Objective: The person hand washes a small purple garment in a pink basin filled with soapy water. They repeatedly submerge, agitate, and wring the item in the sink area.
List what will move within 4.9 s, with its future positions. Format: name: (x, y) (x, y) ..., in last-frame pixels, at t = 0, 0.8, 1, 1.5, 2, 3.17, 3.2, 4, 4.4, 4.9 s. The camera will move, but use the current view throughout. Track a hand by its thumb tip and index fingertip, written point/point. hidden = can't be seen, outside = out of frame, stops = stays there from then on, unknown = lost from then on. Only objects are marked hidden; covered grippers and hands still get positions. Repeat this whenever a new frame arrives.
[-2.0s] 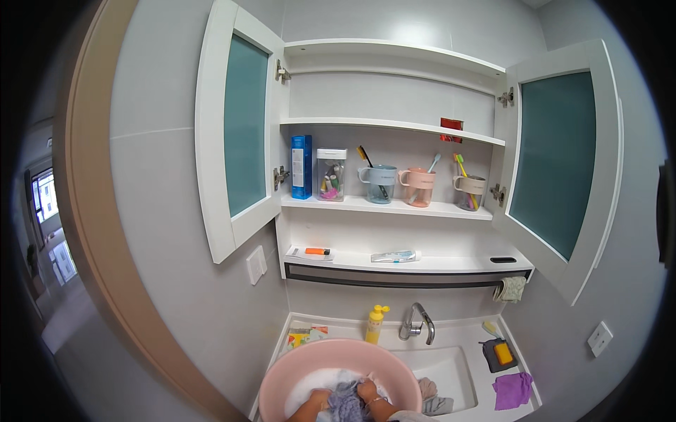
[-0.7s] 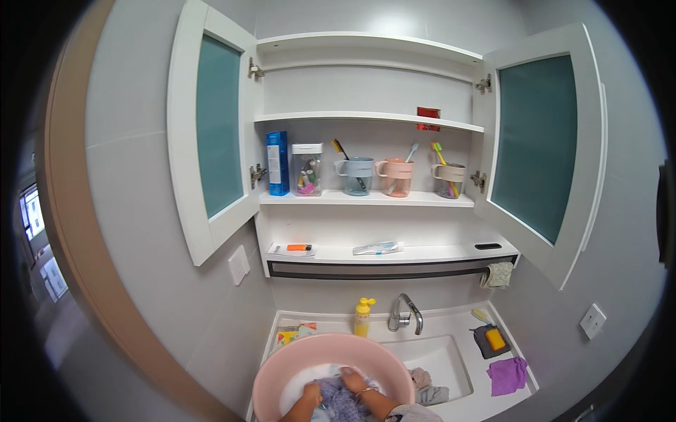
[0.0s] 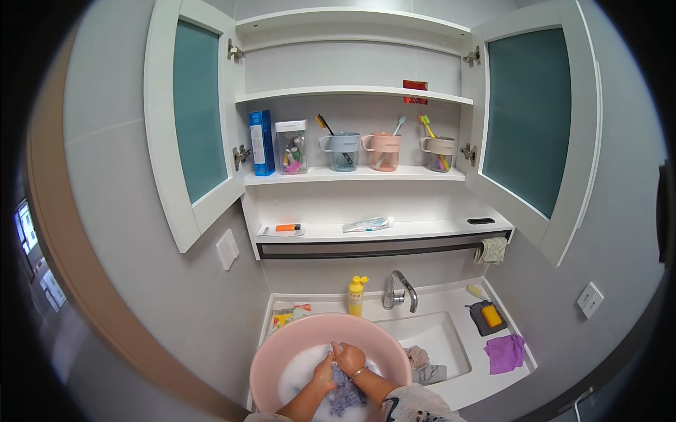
small purple garment: (343, 390) (337, 381) (352, 375) (345, 389) (338, 374) (346, 388) (348, 389) (357, 376) (347, 388) (336, 376)
left hand: (326, 354)/(339, 357) (318, 362)/(322, 365) (320, 356)/(331, 358) (332, 353)/(341, 357) (320, 351)/(327, 351) (329, 353)/(338, 358) (326, 353)/(335, 357) (318, 351)/(324, 353) (327, 350)/(337, 357) (307, 349)/(311, 346)
right hand: (327, 353)/(334, 357) (338, 353)/(341, 352) (315, 362)/(320, 363) (327, 347)/(335, 354) (338, 341)/(340, 345) (340, 346)/(344, 349) (334, 352)/(337, 353) (317, 364)/(320, 364) (321, 359)/(328, 363) (343, 367)/(346, 366)

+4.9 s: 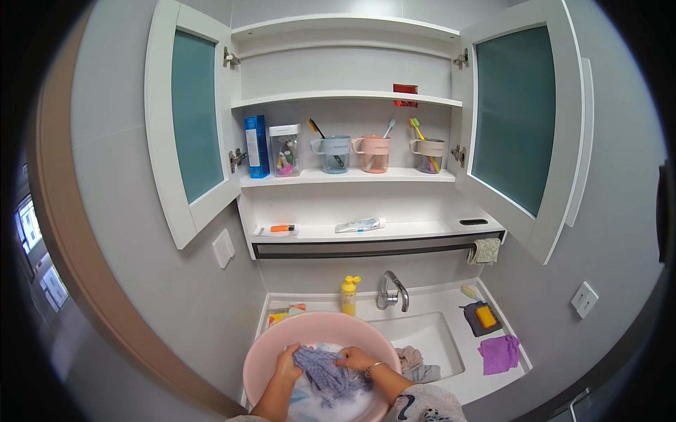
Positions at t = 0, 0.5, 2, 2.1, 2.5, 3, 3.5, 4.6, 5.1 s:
small purple garment: (327, 373) (346, 372) (341, 376) (337, 368) (339, 375) (344, 370) (340, 385) (329, 379) (335, 377)
left hand: (299, 346)/(303, 344) (306, 355)/(317, 355) (301, 353)/(312, 353) (300, 356)/(309, 357) (332, 365)/(327, 362) (300, 354)/(308, 356) (314, 357)/(329, 358) (309, 357)/(317, 359) (331, 359)/(331, 362)
right hand: (334, 364)/(337, 364) (310, 356)/(312, 364) (300, 357)/(303, 360) (297, 368)/(302, 370) (333, 339)/(339, 348) (306, 366)/(307, 364) (312, 353)/(317, 359) (315, 351)/(319, 356) (328, 344)/(338, 351)

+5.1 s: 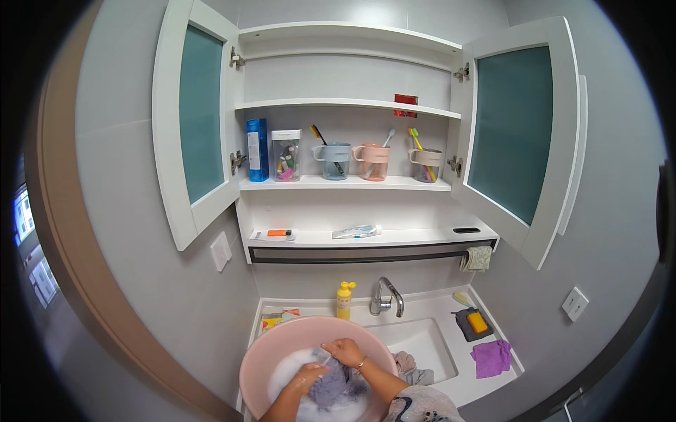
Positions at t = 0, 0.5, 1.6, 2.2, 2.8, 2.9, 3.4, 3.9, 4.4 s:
small purple garment: (331, 382) (322, 388) (322, 377) (332, 379) (332, 381) (323, 393) (326, 383) (322, 385) (320, 381)
left hand: (326, 364)/(326, 366) (300, 357)/(306, 358) (289, 352)/(295, 350) (295, 362)/(309, 363) (297, 354)/(307, 358) (302, 357)/(313, 360) (317, 359)/(320, 365) (305, 360)/(312, 365) (307, 355)/(313, 360)
right hand: (323, 349)/(333, 356) (309, 363)/(309, 364) (338, 364)/(339, 360) (290, 373)/(292, 372) (304, 366)/(305, 366) (304, 362)/(307, 366) (316, 338)/(321, 349) (308, 354)/(314, 361) (314, 350)/(313, 356)

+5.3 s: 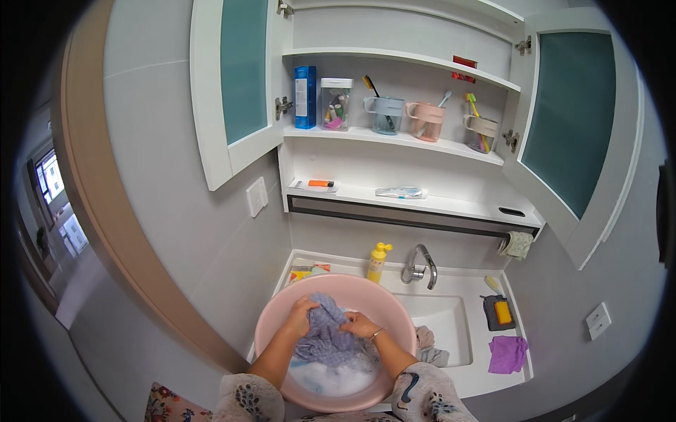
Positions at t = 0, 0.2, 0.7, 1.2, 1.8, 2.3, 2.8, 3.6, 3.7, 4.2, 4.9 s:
small purple garment: (326, 333) (330, 332) (341, 339) (336, 352) (323, 339) (332, 346) (338, 330) (333, 338) (330, 333) (332, 349) (334, 338)
left hand: (316, 302)/(321, 296) (305, 303)/(309, 302) (324, 312)/(336, 318) (333, 321)/(343, 323) (306, 308)/(310, 308) (323, 311)/(333, 317) (311, 321)/(314, 316) (313, 319)/(308, 309) (316, 310)/(315, 307) (319, 311)/(331, 316) (315, 312)/(315, 306)
right hand: (340, 326)/(337, 324) (348, 311)/(342, 305) (321, 323)/(325, 329) (327, 318)/(332, 325) (324, 327)/(320, 317) (323, 325)/(328, 321) (367, 293)/(357, 296) (353, 326)/(355, 321) (340, 318)/(343, 306) (322, 325)/(325, 326) (345, 305)/(351, 310)

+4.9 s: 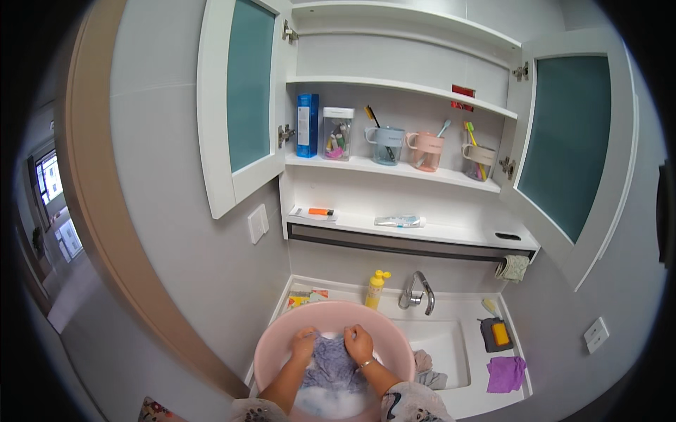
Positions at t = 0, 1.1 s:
right hand: (344, 331)/(349, 336) (337, 356)/(343, 354)

